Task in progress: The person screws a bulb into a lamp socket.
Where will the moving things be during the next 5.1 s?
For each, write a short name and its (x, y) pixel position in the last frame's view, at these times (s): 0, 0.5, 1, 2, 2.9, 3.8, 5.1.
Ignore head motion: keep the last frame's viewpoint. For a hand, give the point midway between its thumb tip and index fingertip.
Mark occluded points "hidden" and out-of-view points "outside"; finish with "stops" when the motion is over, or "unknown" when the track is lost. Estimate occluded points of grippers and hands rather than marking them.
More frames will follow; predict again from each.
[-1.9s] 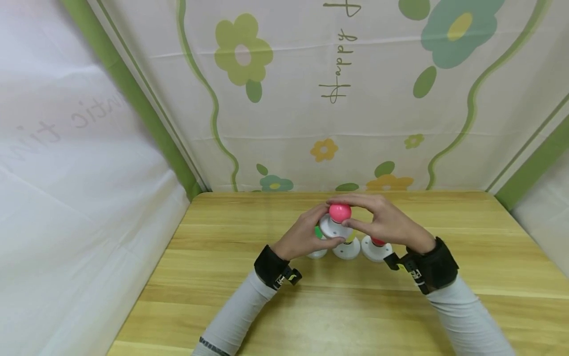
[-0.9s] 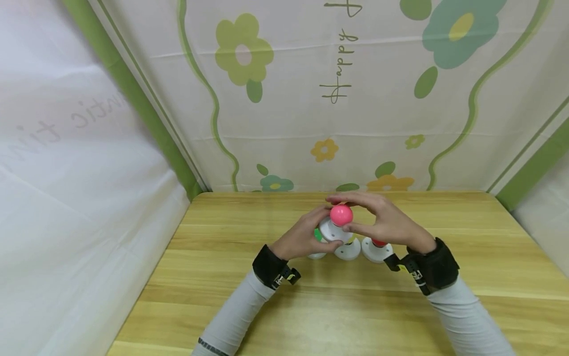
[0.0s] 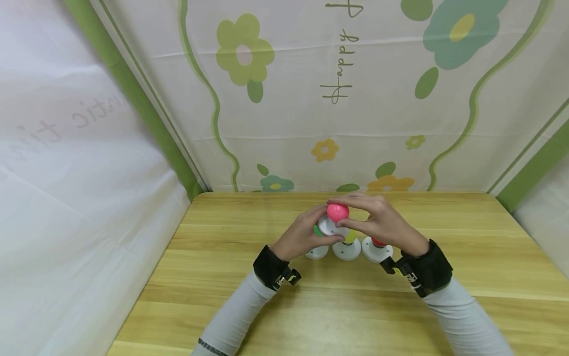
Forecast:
pink light bulb: (338, 212) (336, 208) (336, 208) (317, 205) (285, 211) (283, 230) (283, 235)
white lamp socket: (333, 226) (331, 224) (330, 223) (316, 221) (286, 225) (288, 241) (287, 245)
left hand: (344, 225) (342, 221) (336, 214) (319, 209) (288, 215) (285, 233) (286, 238)
right hand: (337, 217) (335, 214) (337, 213) (342, 210) (352, 212) (365, 216) (367, 222)

